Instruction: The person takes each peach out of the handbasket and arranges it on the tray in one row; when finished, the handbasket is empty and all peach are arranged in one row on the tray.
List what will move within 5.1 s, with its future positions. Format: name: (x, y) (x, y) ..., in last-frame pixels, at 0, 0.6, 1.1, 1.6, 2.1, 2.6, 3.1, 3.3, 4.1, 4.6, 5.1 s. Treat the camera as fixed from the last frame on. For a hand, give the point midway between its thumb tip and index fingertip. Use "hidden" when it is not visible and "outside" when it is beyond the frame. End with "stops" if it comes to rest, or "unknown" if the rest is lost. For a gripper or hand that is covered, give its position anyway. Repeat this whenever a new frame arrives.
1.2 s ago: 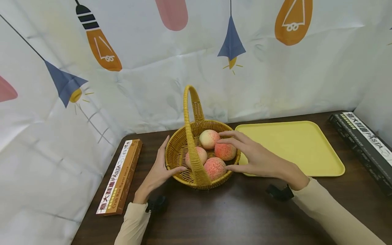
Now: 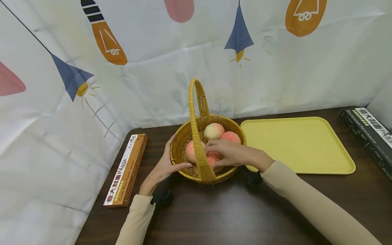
speckled pink peach: (214, 160) (212, 163) (222, 145) (262, 125) (261, 138) (255, 140) (256, 139) (257, 140) stops
red-blushed peach: (230, 140) (230, 140) (230, 140) (230, 140) (230, 140) (230, 140) (230, 140) (230, 140) (230, 140) (230, 140) (223, 157)
right hand: (200, 166) (198, 170) (210, 149) (250, 129) (250, 141) (245, 142) (245, 143) (247, 144) (241, 137) (213, 151) (213, 161)

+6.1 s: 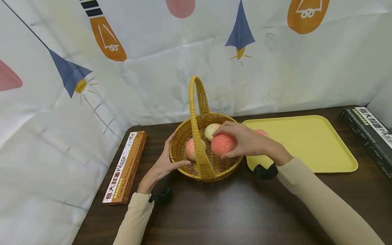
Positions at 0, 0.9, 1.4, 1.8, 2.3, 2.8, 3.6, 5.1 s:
red-blushed peach: (224, 145) (290, 131) (289, 139) (284, 140) stops
right hand: (212, 149) (282, 132) (280, 140) (277, 139) (273, 137) (274, 139) (257, 123) (200, 136)

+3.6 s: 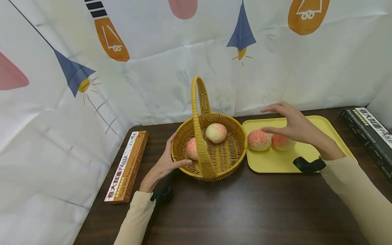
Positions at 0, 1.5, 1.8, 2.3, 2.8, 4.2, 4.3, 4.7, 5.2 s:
cream and pink peach: (216, 133) (213, 136) (213, 136) (218, 134) (271, 111) (311, 140) stops
right hand: (258, 123) (201, 135) (200, 138) (206, 135) (258, 114) (302, 138) (303, 138) (301, 137) (302, 134)

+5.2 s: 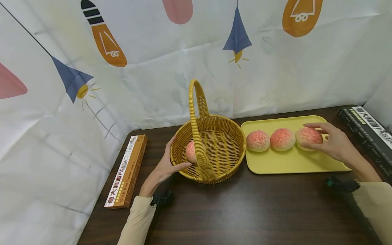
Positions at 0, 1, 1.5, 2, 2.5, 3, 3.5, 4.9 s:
soft pink peach: (195, 152) (195, 152) (199, 152) (202, 152) (205, 153) (233, 132) (338, 102) (331, 135)
right hand: (300, 135) (190, 146) unknown

